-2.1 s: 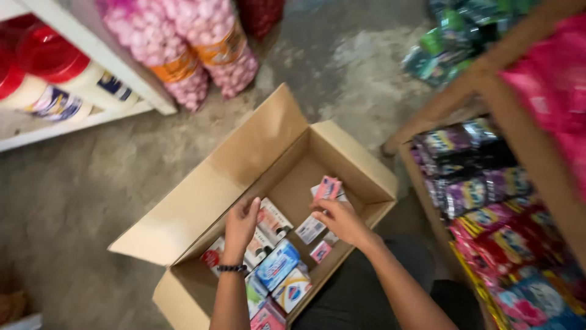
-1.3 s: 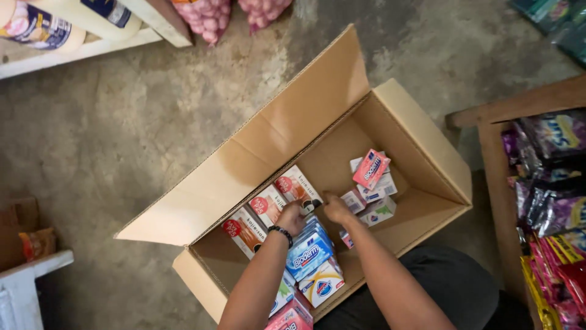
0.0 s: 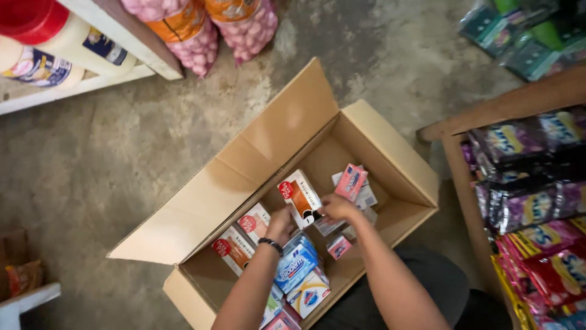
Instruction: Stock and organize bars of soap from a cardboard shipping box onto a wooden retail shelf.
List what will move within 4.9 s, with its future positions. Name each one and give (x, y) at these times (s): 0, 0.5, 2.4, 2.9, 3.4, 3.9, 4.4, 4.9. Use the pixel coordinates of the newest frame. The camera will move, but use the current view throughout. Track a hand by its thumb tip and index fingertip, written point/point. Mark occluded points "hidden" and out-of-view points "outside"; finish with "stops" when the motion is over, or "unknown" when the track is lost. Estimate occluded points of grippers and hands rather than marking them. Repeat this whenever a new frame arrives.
white and orange Kojie-san soap box: (300, 198) (368, 215) hidden hidden hidden hidden hidden hidden
white and orange Kojie-san soap box: (257, 224) (257, 224) (257, 224) (257, 224) (257, 224) (272, 211) (285, 200) (348, 191)
left hand: (294, 207)/(299, 204) (354, 227)/(351, 208) unknown
right hand: (320, 211)/(320, 211) (387, 213)/(379, 195) unknown

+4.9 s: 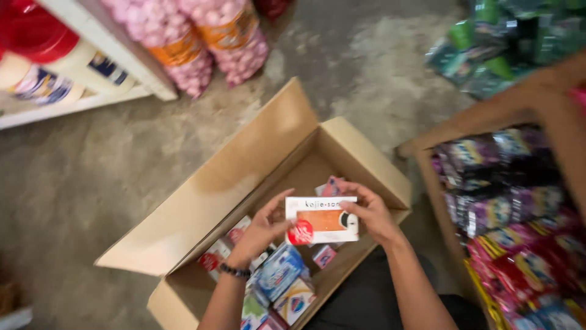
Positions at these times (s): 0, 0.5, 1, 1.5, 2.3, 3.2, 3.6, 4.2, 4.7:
white and orange Kojie-san soap box: (321, 219) (570, 240) hidden hidden hidden hidden hidden hidden hidden
left hand: (292, 218)/(293, 196) (491, 283)/(464, 210) unknown
right hand: (341, 207)/(336, 194) outside unknown

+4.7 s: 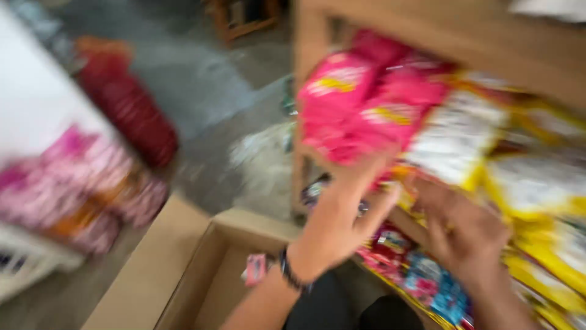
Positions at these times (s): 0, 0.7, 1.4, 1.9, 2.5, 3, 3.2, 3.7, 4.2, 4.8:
white and orange Kojie-san soap box: hidden outside outside outside (203, 307) (254, 252) (274, 231) (289, 220) (262, 234) (220, 275)
left hand: (392, 191)/(383, 151) outside outside outside (168, 314)/(177, 309) (214, 256)/(210, 237) (245, 245)/(234, 224) (270, 234)/(252, 200) (247, 254)/(234, 233) (205, 301)/(200, 288)
right hand: (426, 200)/(417, 182) (224, 318)/(222, 316) outside outside (220, 284)/(212, 284) (287, 249)/(278, 232) (310, 237)/(303, 216) (314, 238)/(315, 213) (277, 254)/(276, 234) (234, 291)/(232, 283)

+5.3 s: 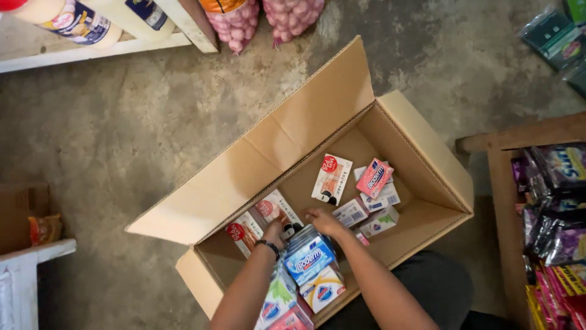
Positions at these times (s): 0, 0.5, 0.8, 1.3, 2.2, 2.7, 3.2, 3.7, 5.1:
white and orange Kojie-san soap box: (279, 213) (288, 209) (295, 207) (309, 205) outside hidden hidden hidden hidden
left hand: (284, 212)/(292, 213) (288, 215)/(292, 221) (297, 220)/(302, 223) (294, 220)/(297, 220) outside/(559, 329) unknown
right hand: (306, 216)/(302, 211) (311, 215)/(308, 207) (310, 220)/(307, 206) (323, 209)/(326, 204) outside unknown

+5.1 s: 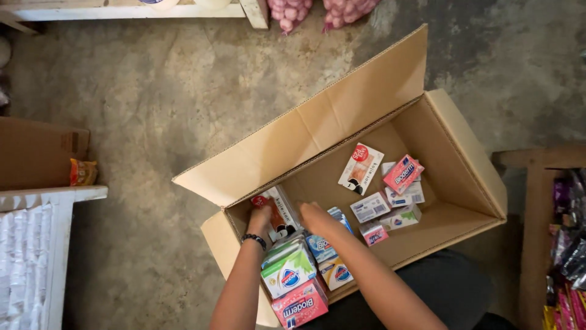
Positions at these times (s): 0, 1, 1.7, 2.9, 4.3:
white and orange Kojie-san soap box: (277, 212) (294, 203) (407, 212) hidden hidden
left hand: (270, 198)/(276, 203) (288, 221)/(280, 209) (376, 194)/(387, 187) unknown
right hand: (303, 218)/(303, 216) (307, 210)/(312, 198) (422, 268)/(445, 228) unknown

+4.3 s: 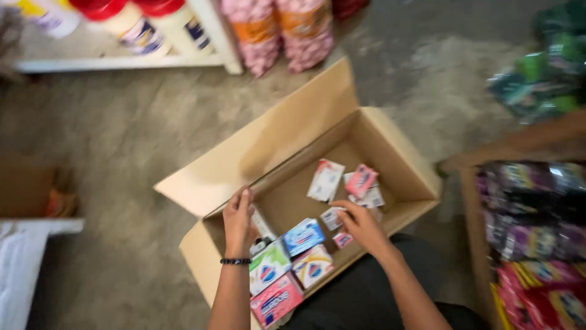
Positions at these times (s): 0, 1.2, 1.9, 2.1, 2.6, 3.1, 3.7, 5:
white and orange Kojie-san soap box: (259, 231) (250, 212) (308, 174) (338, 183) (535, 240) hidden hidden hidden
left hand: (249, 194)/(253, 190) (255, 223)/(257, 228) (298, 197)/(291, 173) (327, 208)/(316, 175) (450, 224)/(450, 182) unknown
right hand: (339, 214)/(333, 206) (266, 220)/(260, 213) (328, 204)/(333, 181) (357, 219)/(365, 193) (499, 279)/(536, 245) unknown

